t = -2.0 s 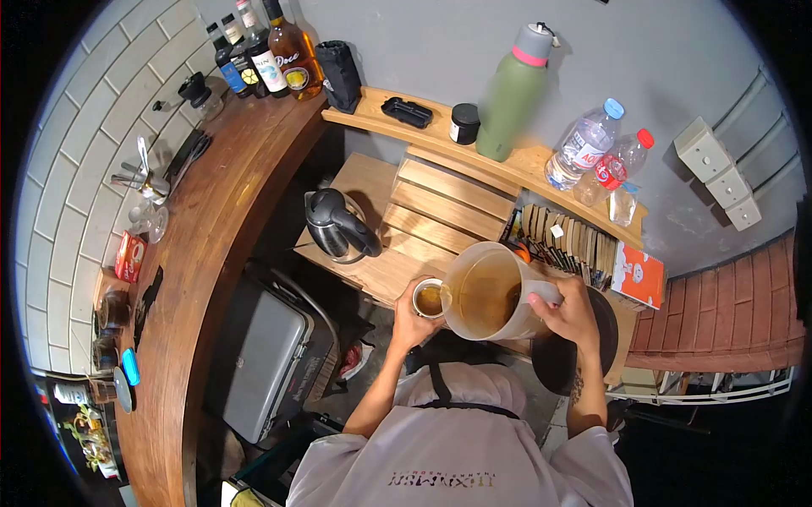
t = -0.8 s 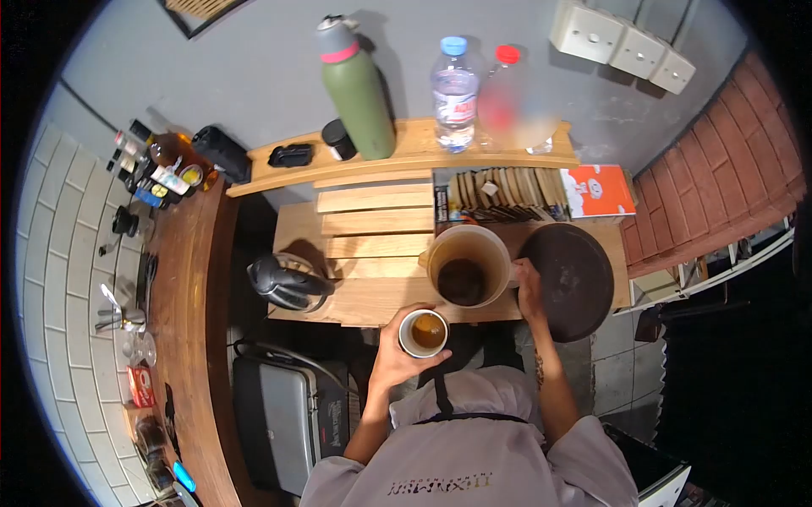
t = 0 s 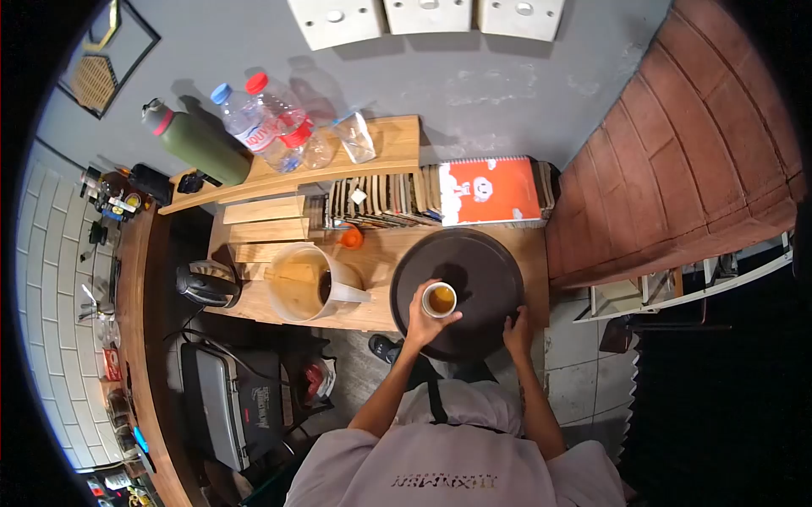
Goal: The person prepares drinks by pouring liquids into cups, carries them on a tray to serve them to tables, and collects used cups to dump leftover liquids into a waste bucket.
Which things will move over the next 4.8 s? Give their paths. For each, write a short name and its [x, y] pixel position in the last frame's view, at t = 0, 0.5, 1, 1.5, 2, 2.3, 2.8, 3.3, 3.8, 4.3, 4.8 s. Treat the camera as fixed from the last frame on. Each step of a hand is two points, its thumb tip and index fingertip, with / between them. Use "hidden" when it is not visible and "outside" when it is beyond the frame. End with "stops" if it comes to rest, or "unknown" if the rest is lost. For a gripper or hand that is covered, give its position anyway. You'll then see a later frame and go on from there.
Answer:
round dark brown serving tray: [457, 294] [455, 295] [456, 296] [461, 315] [543, 383] [603, 429] [648, 471] [679, 479] [676, 503] outside outside
white mug with gold handle: [439, 300] [460, 284] [459, 292] [463, 311] [569, 401] [630, 452] [674, 487] [700, 491] outside hidden hidden
left hand: [460, 315]/[439, 284] [479, 299]/[461, 268] [455, 316]/[442, 272] [408, 301]/[403, 274] [535, 345]/[546, 313] [623, 400]/[642, 381] [679, 447]/[689, 436] [710, 458]/[713, 455] [701, 492]/[701, 492] outside unknown
right hand: [510, 316]/[518, 308] [514, 314]/[525, 304] [513, 317]/[522, 311] [520, 350]/[521, 348] [568, 442]/[567, 440] [597, 485]/[598, 482] outside outside outside outside outside

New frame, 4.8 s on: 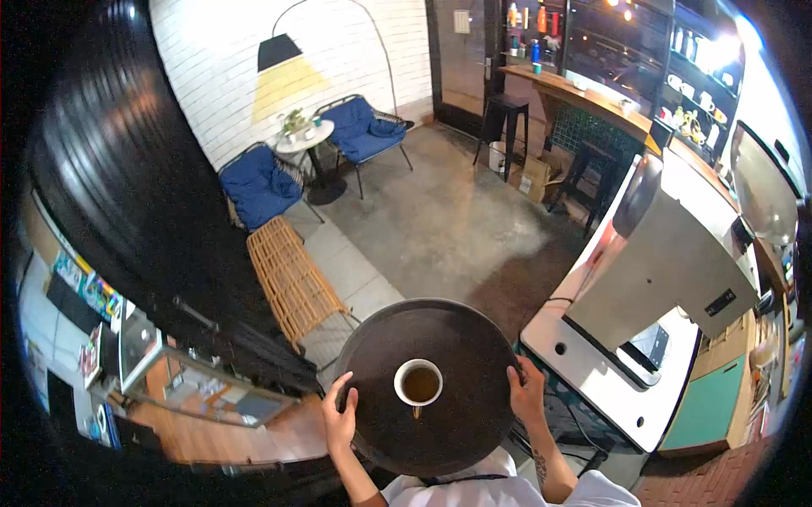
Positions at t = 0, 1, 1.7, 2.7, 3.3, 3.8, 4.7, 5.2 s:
round dark brown serving tray: [426, 387] [450, 179] [510, 121] [586, 107] [591, 104] [595, 104] [603, 106] [604, 107]
white mug with gold handle: [419, 383] [445, 168] [510, 115] [588, 103] [595, 101] [597, 101] [604, 103] [604, 105]
white mug with gold handle: [628, 106] [628, 106] [628, 106] [628, 106] [628, 106] [628, 106] [642, 115] [640, 103]
left hand: [357, 387]/[351, 375] [413, 170]/[412, 168] [485, 109]/[486, 107] [567, 97]/[567, 97] [572, 95]/[573, 93] [576, 95]/[576, 94] [584, 97]/[584, 95] [584, 98]/[585, 97]
right hand: [508, 367]/[508, 358] [503, 188]/[503, 188] [544, 137]/[545, 138] [611, 120]/[613, 121] [615, 116]/[618, 116] [624, 109]/[627, 111] [636, 115]/[642, 112] [630, 100]/[636, 96]

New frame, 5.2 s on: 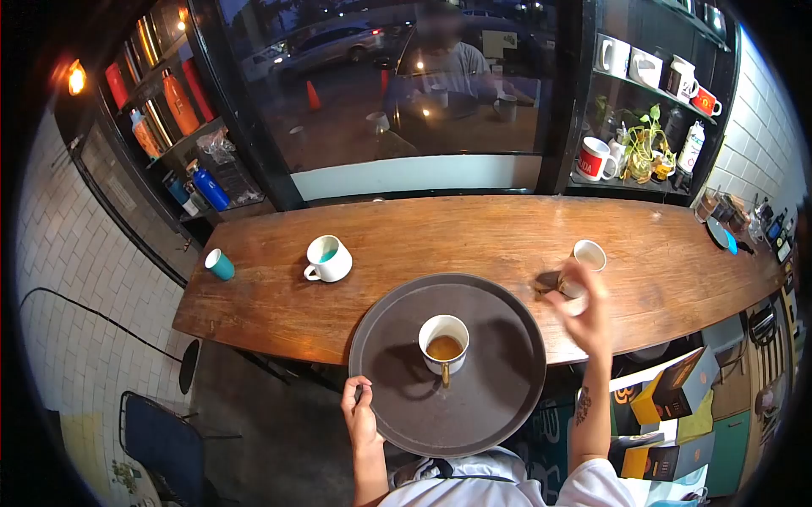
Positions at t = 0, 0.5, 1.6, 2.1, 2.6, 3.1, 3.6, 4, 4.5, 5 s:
round dark brown serving tray: [448, 365] [448, 365] [446, 372] [454, 370] [456, 368] [452, 374] [354, 447] [272, 461] [248, 456] [280, 443]
white mug with gold handle: [444, 342] [446, 344] [508, 252] [508, 252] [508, 252] [508, 252] [508, 252] [508, 252] hidden hidden
white mug with gold handle: [584, 267] [584, 267] [584, 267] [584, 267] [588, 281] [527, 340] [318, 456] [221, 445] [221, 383] [294, 369]
left hand: [370, 384]/[368, 385] [371, 387]/[371, 386] [364, 395]/[376, 385] [368, 394]/[390, 381] [375, 391]/[395, 384] [376, 407]/[390, 401] [290, 472]/[309, 470] [244, 500]/[263, 497] [230, 483]/[250, 489] [261, 469]/[277, 476]
right hand: [547, 302]/[568, 258] [453, 370]/[438, 319] [526, 275]/[543, 255] [556, 285]/[564, 275] [579, 295]/[575, 306] [523, 369]/[521, 366] [348, 468]/[372, 477] [251, 458]/[265, 460] [237, 392]/[246, 394] [300, 361]/[303, 366]

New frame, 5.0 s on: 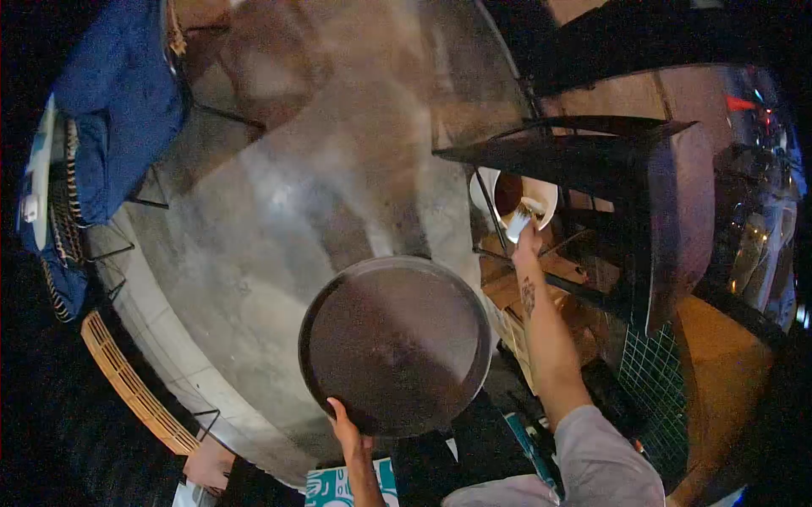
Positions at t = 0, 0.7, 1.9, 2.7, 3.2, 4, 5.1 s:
round dark brown serving tray: [395, 346] [415, 337] outside outside outside outside outside
white mug with gold handle: [520, 223] [560, 221] outside outside outside outside outside
left hand: [329, 398]/[335, 393] [344, 378]/[349, 382] outside outside outside outside outside
right hand: [532, 216]/[523, 224] [541, 223]/[545, 224] outside outside outside outside outside

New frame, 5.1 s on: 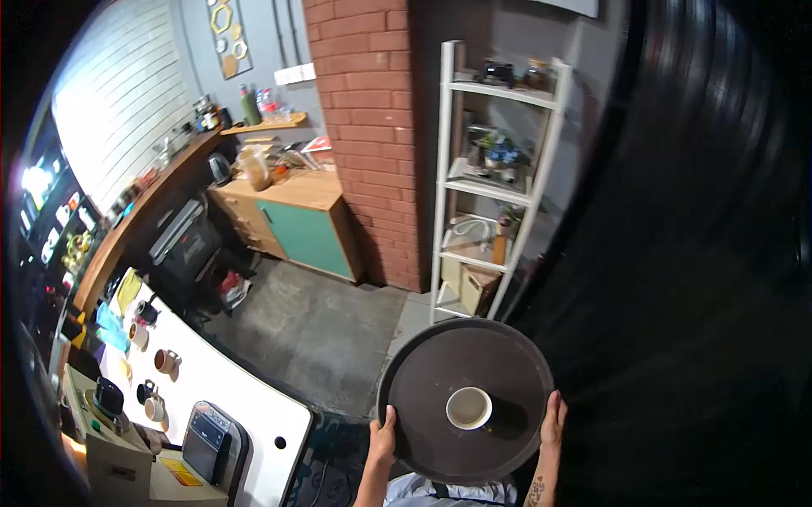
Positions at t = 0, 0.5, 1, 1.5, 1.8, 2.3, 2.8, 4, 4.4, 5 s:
round dark brown serving tray: [466, 401] [392, 291] [311, 239] [296, 224] [299, 211] [300, 194] stops
white mug with gold handle: [469, 408] [391, 283] [310, 231] [294, 215] [297, 202] [296, 182] [287, 181] [180, 357] [174, 379] [166, 411]
left hand: [389, 405]/[389, 413] [336, 318]/[350, 326] [266, 253]/[279, 262] [260, 228]/[269, 238] [267, 216]/[273, 227] [272, 201]/[279, 211] [266, 209]/[271, 218] [185, 345]/[168, 365] [179, 368]/[164, 387] [171, 399]/[155, 418]
right hand: [552, 391]/[558, 387] [443, 241]/[446, 239] [349, 208]/[351, 209] [328, 207]/[333, 205] [325, 195]/[330, 192] [307, 183]/[306, 178] [289, 187]/[294, 184] [182, 342]/[190, 343] [175, 360]/[176, 361] [158, 343]/[162, 342]

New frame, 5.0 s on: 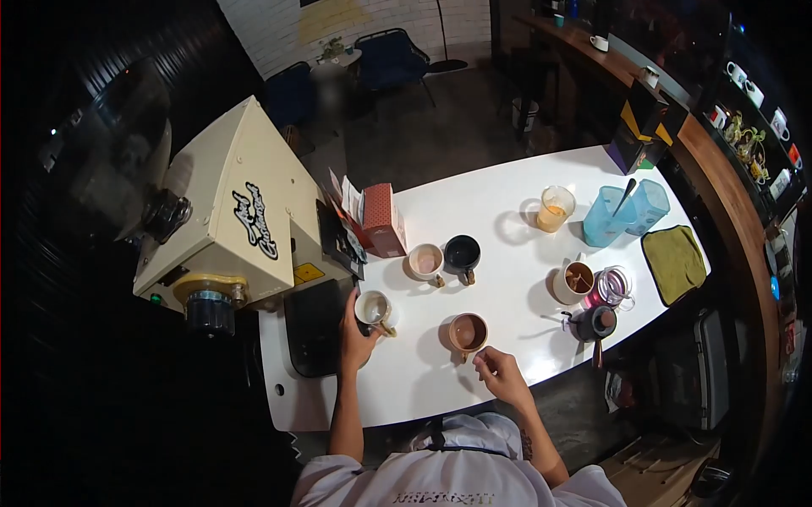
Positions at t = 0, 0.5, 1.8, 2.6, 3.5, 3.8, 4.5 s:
brown ceramic mug: [467, 333] [467, 333] [514, 379] outside outside outside outside
left hand: [385, 329]/[359, 290] [435, 354]/[422, 322] [518, 409]/[518, 358] [647, 503]/outside outside outside outside
right hand: [475, 360]/[479, 365] [490, 335]/[493, 335] [505, 408]/[542, 373] outside outside outside unknown

